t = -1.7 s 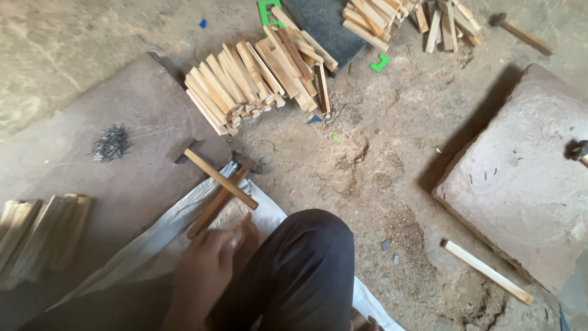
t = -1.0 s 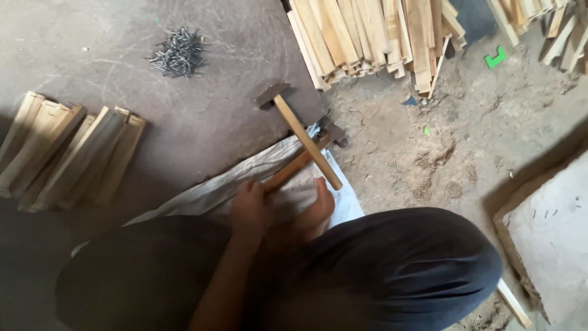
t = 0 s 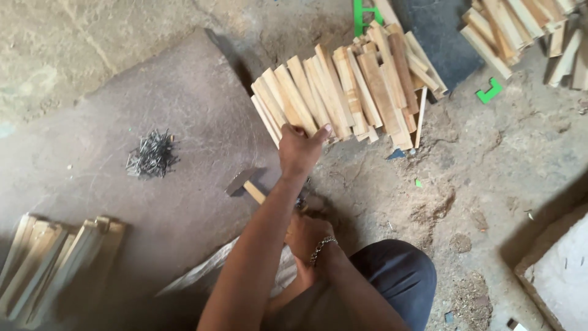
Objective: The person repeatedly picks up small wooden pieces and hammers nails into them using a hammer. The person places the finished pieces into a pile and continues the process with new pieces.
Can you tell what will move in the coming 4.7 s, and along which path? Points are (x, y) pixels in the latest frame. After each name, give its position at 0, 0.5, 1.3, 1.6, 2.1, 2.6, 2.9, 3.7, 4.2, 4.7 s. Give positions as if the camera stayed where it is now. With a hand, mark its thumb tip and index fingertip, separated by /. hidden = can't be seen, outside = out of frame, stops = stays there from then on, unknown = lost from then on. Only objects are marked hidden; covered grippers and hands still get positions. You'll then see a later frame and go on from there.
hammer with light wooden handle: (259, 196) (264, 224) (266, 225) (259, 219) (248, 214) (248, 216) (258, 222) (266, 232) (267, 228) (267, 225)
pale wooden strip: (290, 112) (235, 167) (177, 205) (177, 202) stops
small metal nail: hidden hidden hidden hidden hidden hidden (162, 165) (212, 200) (213, 177) (215, 179)
left hand: (326, 130)/(303, 135) (223, 193)/(236, 198) (167, 220)/(158, 207) (160, 186)/(157, 182) (173, 162)/(169, 162) (162, 160)/(160, 162) (163, 163)/(162, 161) (214, 201)/(218, 196) (213, 175)/(213, 170) (213, 177)/(216, 172)
right hand: (285, 234)/(295, 221) (262, 239)/(270, 236) (258, 240)/(264, 229) (249, 239)/(266, 229) (245, 241)/(263, 223) (243, 243)/(261, 224) (246, 242)/(259, 230) (252, 243)/(257, 236) (264, 236)/(258, 230) (267, 239)/(272, 218)

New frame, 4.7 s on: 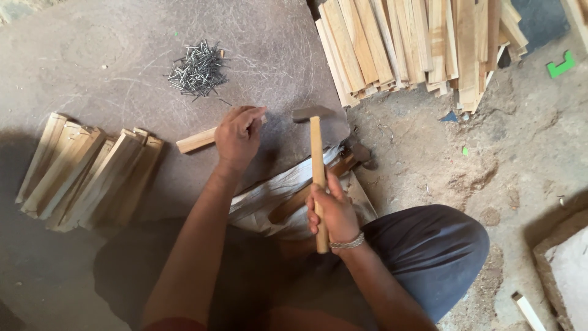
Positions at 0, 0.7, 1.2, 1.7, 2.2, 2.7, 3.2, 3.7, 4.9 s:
hammer with light wooden handle: (319, 173) (302, 156) (336, 162) (315, 161) (308, 152) (316, 154) (307, 155) (299, 157) (307, 167)
pale wooden strip: (221, 134) (218, 136) (223, 135) (225, 140) (209, 120) (231, 127) (222, 131) (222, 131) (216, 138)
left hand: (259, 115)/(263, 110) (264, 121)/(239, 86) (253, 124)/(232, 87) (262, 132)/(259, 112) (187, 120)/(172, 116) (204, 131)/(197, 130) (200, 93)/(195, 91) (197, 91)/(190, 88) (248, 117)/(253, 111)
right hand: (313, 187)/(316, 167) (300, 191)/(309, 161) (315, 198)/(327, 183) (308, 189)/(324, 159) (299, 172)/(318, 138) (306, 179)/(321, 147) (298, 181)/(313, 149) (293, 183)/(306, 150) (296, 189)/(313, 154)

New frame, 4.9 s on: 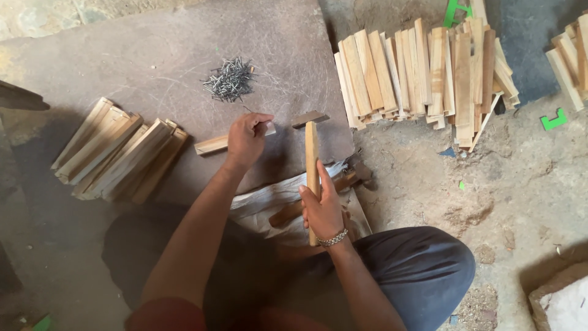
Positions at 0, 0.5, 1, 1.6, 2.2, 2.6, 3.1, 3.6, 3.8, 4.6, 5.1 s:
hammer with light wooden handle: (312, 171) (311, 168) (299, 153) (295, 154) (295, 156) (314, 169) (310, 175) (300, 181) (306, 138) (317, 170) (313, 170)
pale wooden strip: (234, 139) (234, 138) (232, 136) (230, 136) (232, 136) (231, 134) (113, 140) hidden hidden hidden hidden
light tan wooden strip: hidden hidden hidden hidden hidden hidden hidden hidden (368, 65) (259, 136) (241, 137)
left hand: (265, 123)/(270, 118) (266, 122)/(271, 119) (268, 126)/(261, 96) (266, 127)/(253, 90) (265, 132)/(253, 92) (240, 138)/(240, 127) (141, 134)/(128, 121) (361, 93)/(344, 98) (369, 80)/(349, 91) (238, 135)/(243, 131) (242, 102)/(245, 103)
right hand: (301, 189)/(319, 161) (301, 186)/(319, 160) (294, 187)/(308, 157) (294, 187)/(303, 156) (293, 187)/(301, 154) (303, 188)/(321, 158) (302, 188)/(312, 165) (289, 188)/(291, 190) (294, 187)/(295, 187) (306, 178)/(307, 179) (298, 184)/(306, 176)

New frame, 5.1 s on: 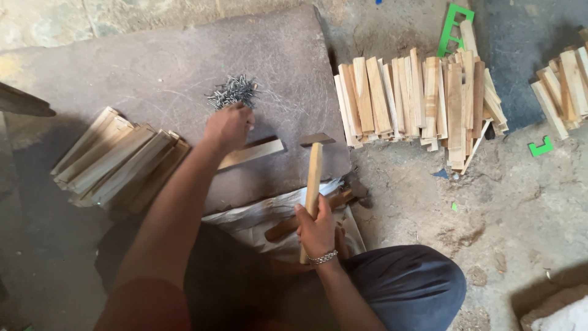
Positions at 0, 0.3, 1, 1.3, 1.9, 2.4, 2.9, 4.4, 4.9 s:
hammer with light wooden handle: (312, 191) (296, 183) (306, 194) (308, 195) (308, 195) (298, 169) (313, 174) (313, 190) (312, 185)
light tan wooden strip: (248, 154) (248, 154) (248, 154) (238, 167) (234, 161) (226, 159) (228, 158) (251, 155) (247, 151)
small metal nail: hidden hidden (264, 157) (266, 146) (266, 146) (269, 145) (266, 144) hidden hidden
left hand: (246, 123)/(248, 124) (248, 124)/(250, 122) (263, 162)/(267, 155) (265, 145)/(269, 141) (264, 145)/(269, 139) (269, 148)/(261, 122) (262, 148)/(248, 115) (249, 161)/(247, 148) (249, 105)/(252, 101)
right hand: (297, 205)/(305, 197) (285, 209)/(304, 190) (292, 207)/(296, 199) (298, 204)/(297, 201) (309, 197)/(307, 185) (294, 206)/(306, 176) (297, 204)/(311, 180) (302, 201)/(320, 174) (302, 197)/(320, 170)

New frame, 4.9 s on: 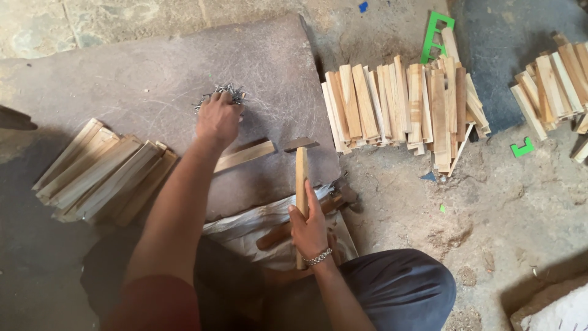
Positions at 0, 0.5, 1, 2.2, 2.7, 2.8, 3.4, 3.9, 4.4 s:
hammer with light wooden handle: (301, 195) (295, 188) (292, 198) (296, 199) (281, 187) (283, 184) (276, 189) (305, 201) (305, 206)
light tan wooden strip: (241, 157) (241, 157) (241, 157) (226, 169) (218, 170) (217, 170) (215, 173) (212, 174) (72, 182)
small metal nail: hidden (226, 114) (244, 159) (260, 150) (257, 152) (258, 151) hidden hidden hidden
left hand: (236, 118)/(240, 113) (229, 114)/(234, 110) (245, 159)/(245, 153) (257, 151)/(261, 145) (261, 154)/(243, 123) (261, 154)/(241, 122) (247, 151)/(236, 125) (229, 170)/(225, 156) (99, 172)/(92, 164)
right hand: (292, 208)/(308, 180) (286, 210)/(299, 181) (284, 212)/(299, 184) (286, 211)/(302, 182) (282, 212)/(289, 181) (282, 211)/(288, 179) (278, 214)/(285, 185) (297, 209)/(311, 184) (298, 212)/(311, 189)

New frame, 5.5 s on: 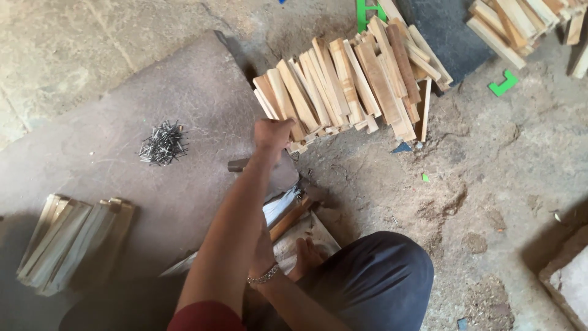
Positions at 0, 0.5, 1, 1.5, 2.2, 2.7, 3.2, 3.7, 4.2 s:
hammer with light wooden handle: (239, 166) (256, 219) (251, 217) (232, 200) (230, 207) (235, 219) (244, 215) (244, 214) (210, 199)
orange-brown wooden strip: (274, 104) (222, 178) (169, 193) (165, 196) (165, 196) (165, 196) (157, 201) (155, 200) (148, 202)
small metal nail: hidden hidden hidden hidden (165, 164) (169, 165) (196, 171) stops
left hand: (292, 118)/(287, 126) (209, 195)/(207, 193) (174, 192)/(165, 184) (179, 150)/(175, 155) (161, 166)/(161, 167) (177, 167)/(172, 161) (193, 172)/(195, 166) (196, 172)/(198, 167) (203, 175)/(177, 151)
right hand: (233, 228)/(243, 203) (247, 222)/(264, 199) (239, 224)/(257, 197) (227, 226)/(236, 195) (226, 232)/(233, 199) (225, 233)/(237, 200) (236, 222)/(248, 196) (238, 218)/(247, 194) (215, 228)/(216, 195)

